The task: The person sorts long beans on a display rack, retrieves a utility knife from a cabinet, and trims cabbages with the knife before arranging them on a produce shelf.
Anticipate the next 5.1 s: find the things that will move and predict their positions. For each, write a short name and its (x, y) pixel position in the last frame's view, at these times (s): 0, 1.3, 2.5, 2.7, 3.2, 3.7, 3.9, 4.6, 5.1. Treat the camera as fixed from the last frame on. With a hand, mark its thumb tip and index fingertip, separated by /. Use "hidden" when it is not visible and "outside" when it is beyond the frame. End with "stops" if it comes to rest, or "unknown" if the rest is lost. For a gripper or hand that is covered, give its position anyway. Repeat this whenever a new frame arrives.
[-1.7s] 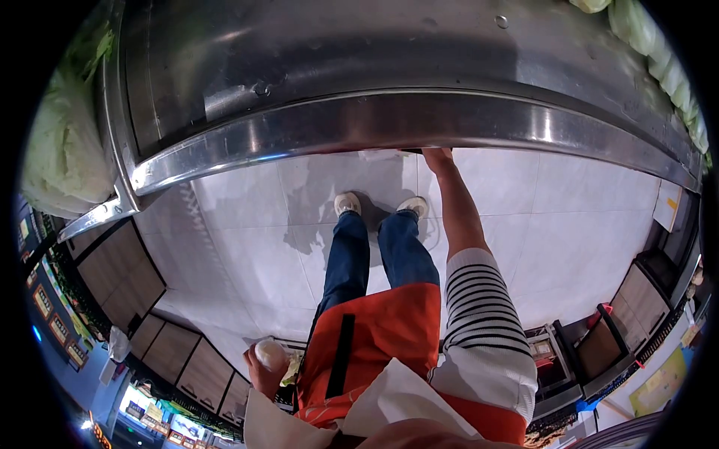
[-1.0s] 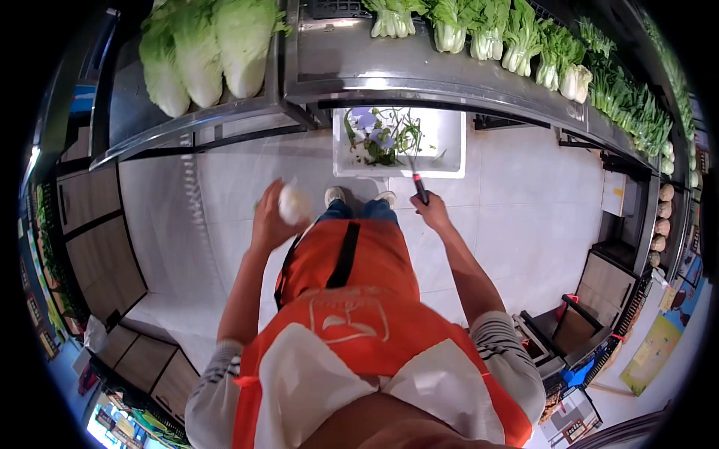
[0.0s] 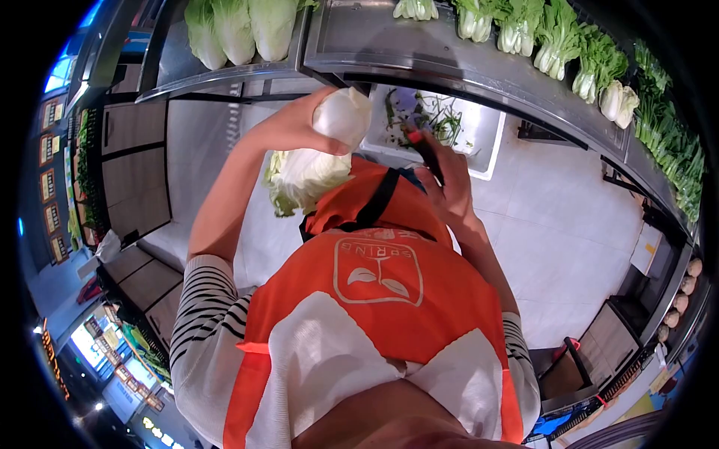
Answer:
red and black utility knife: (422, 146) (412, 148) (426, 160) (426, 157) (432, 156) (415, 157) (416, 153) (464, 159) (474, 148)
napa cabbage: (322, 148) (361, 167) (371, 172) (370, 171) (369, 162) (364, 162) (364, 164) (295, 120) (273, 81)
left hand: (343, 153)/(346, 97) (388, 158)/(391, 135) (392, 179)/(392, 134) (391, 178)/(392, 134) (381, 171)/(387, 122) (373, 168)/(388, 122) (372, 170)/(387, 126) (272, 139)/(298, 69) (170, 111)/(190, 78)
right hand: (419, 168)/(427, 136) (430, 169)/(427, 146) (455, 188)/(444, 157) (450, 186)/(445, 156) (445, 183)/(447, 156) (435, 181)/(435, 153) (440, 178)/(437, 150) (462, 174)/(468, 161) (466, 162)/(466, 162)

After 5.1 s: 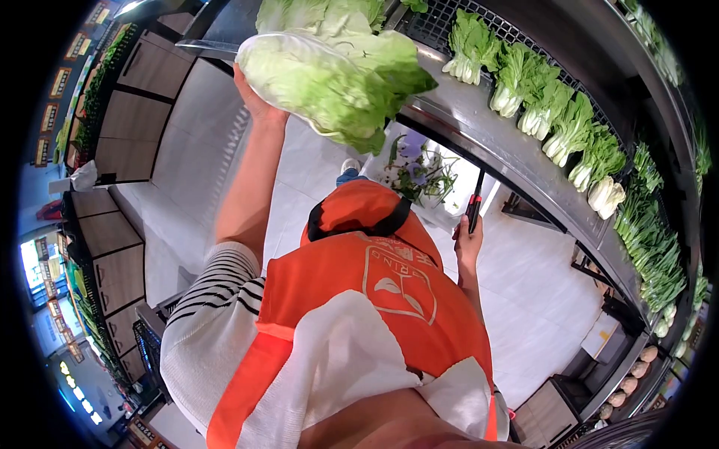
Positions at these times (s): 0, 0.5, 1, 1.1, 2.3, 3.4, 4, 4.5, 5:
red and black utility knife: (474, 205) (467, 213) (462, 201) (448, 197) (425, 149) (427, 100) (423, 118) (458, 114) (479, 166)
napa cabbage: (331, 83) (317, 54) outside outside (419, 18) stops
napa cabbage: (318, 16) (318, 16) (318, 16) (318, 16) (318, 16) (312, 8) (291, 4) (339, 9) (420, 101)
left hand: (238, 60)/(266, 42) (229, 53)/(253, 33) outside outside/(461, 3) (393, 63)/(427, 51) (312, 40)/(288, 31) (277, 11)/(292, 21) (322, 4)/(370, 14) (416, 138)/(431, 138)
right hand: (465, 215)/(464, 216) (458, 225)/(456, 226) (449, 210)/(449, 211) (436, 205)/(438, 204) (411, 157)/(415, 159) (423, 100)/(422, 103) (421, 120)/(415, 127) (435, 101)/(425, 110) (453, 162)/(457, 174)

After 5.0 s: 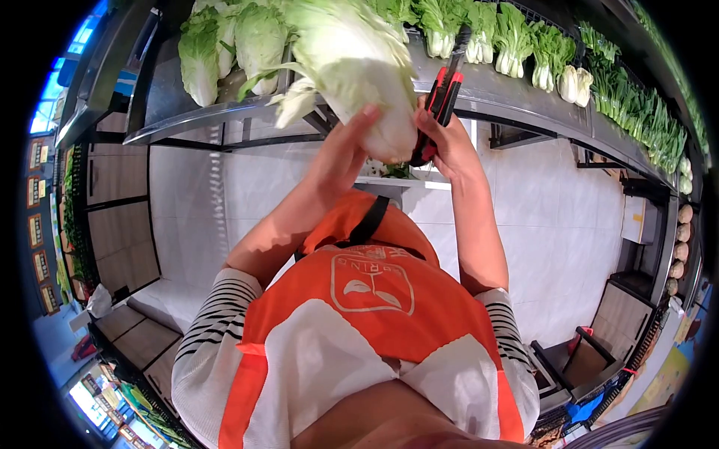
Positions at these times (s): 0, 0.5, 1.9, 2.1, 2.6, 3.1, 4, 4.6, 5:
red and black utility knife: (440, 103) (462, 142) (413, 180) (414, 181) (408, 191) (413, 188) (412, 184) (419, 193) (413, 194)
napa cabbage: (357, 73) (421, 121) (386, 181) (386, 185) (385, 201) (391, 186) (384, 195) (391, 187) (389, 190)
left hand: (370, 106)/(386, 102) (373, 177)/(370, 132) (381, 191)/(375, 150) (380, 195)/(375, 152) (381, 213)/(377, 174) (380, 199)/(379, 154) (376, 206)/(373, 167) (380, 199)/(378, 155) (375, 201)/(375, 157)
right hand: (414, 110)/(425, 121) (454, 134)/(432, 136) (417, 196)/(430, 181) (418, 196)/(429, 187) (423, 199)/(431, 199) (416, 203)/(429, 202) (414, 195)/(423, 193) (415, 209)/(429, 209) (414, 212)/(429, 205)

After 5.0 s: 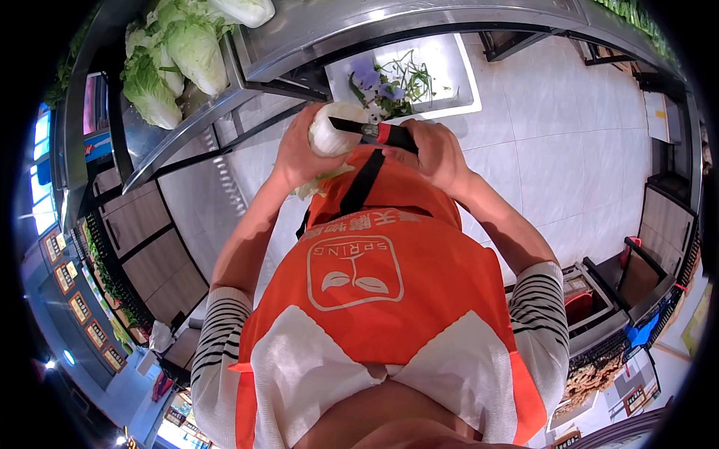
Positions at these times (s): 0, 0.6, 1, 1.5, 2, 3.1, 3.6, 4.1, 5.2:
red and black utility knife: (383, 132) (389, 119) (384, 119) (391, 98) (413, 96) (393, 135) (388, 134) (386, 108) (407, 109)
napa cabbage: (333, 140) (327, 134) (327, 140) (313, 153) (241, 159) outside outside outside outside
napa cabbage: (198, 54) (198, 54) (198, 54) (198, 54) (198, 54) (198, 54) (198, 54) (198, 54) (151, 56)
left hand: (345, 154)/(328, 108) (343, 151)/(324, 103) (338, 156)/(324, 108) (329, 172)/(310, 121) (262, 160)/(223, 133) (280, 8)/(292, 1) (271, 24)/(306, 9) (247, 76)/(242, 54) (136, 59)/(152, 51)
right hand: (389, 152)/(408, 138) (391, 141)/(406, 134) (389, 140)/(404, 128) (393, 109)/(410, 110) (415, 104)/(427, 107) (383, 139)/(386, 148) (378, 138)/(381, 149) (376, 109)/(383, 120) (402, 104)/(399, 112)

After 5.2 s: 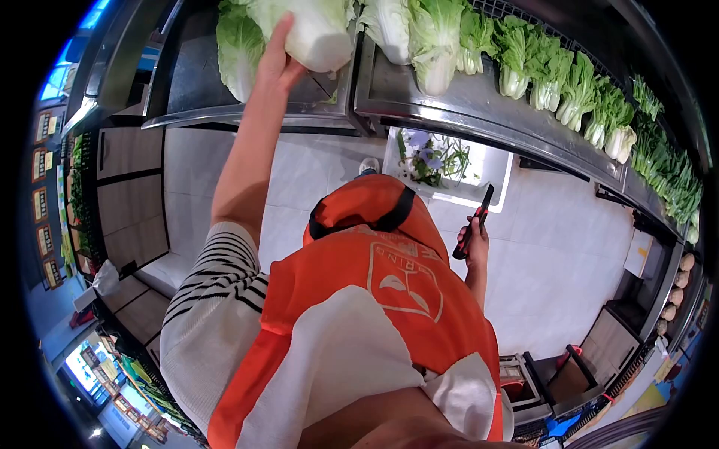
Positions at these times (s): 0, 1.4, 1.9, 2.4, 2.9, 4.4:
red and black utility knife: (476, 221) (530, 229) (531, 247) (479, 262) (477, 261) (476, 269)
napa cabbage: (309, 28) (490, 221) (453, 252) (441, 256) (447, 262) (444, 269)
left hand: (293, 17)/(301, 16) (466, 268)/(513, 220) (436, 265)/(461, 226) (438, 274)/(453, 229) (442, 280)/(453, 232) (437, 293)/(451, 244)
right hand: (476, 217)/(467, 218) (502, 237)/(512, 238) (521, 245)/(506, 247) (479, 277)/(490, 264) (475, 275)/(492, 268) (483, 282)/(494, 273)

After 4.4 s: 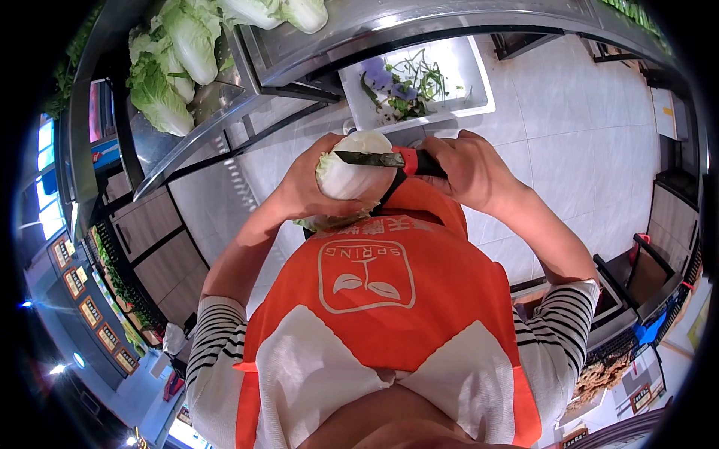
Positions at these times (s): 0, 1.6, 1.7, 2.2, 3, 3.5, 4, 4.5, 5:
red and black utility knife: (404, 161) (412, 82) (413, 94) (387, 98) (374, 114) (359, 105) (294, 26) (283, 18) (294, 31)
napa cabbage: (352, 176) (248, 135) (215, 133) (154, 63) (251, 5) (243, 8) (241, 14) (249, 5) (247, 22)
left hand: (359, 209)/(357, 146) (249, 148)/(241, 104) (214, 139)/(208, 106) (183, 71)/(181, 35) (276, 43)/(279, 41) (267, 45)/(282, 27) (245, 30)/(228, 40) (214, 32)/(234, 21) (220, 40)/(234, 30)
right hand: (426, 173)/(436, 155) (405, 80)/(409, 100) (400, 91)/(408, 109) (374, 99)/(384, 115) (360, 115)/(371, 128) (347, 107)/(360, 122) (275, 37)/(285, 35) (264, 36)/(276, 35) (275, 34)/(287, 34)

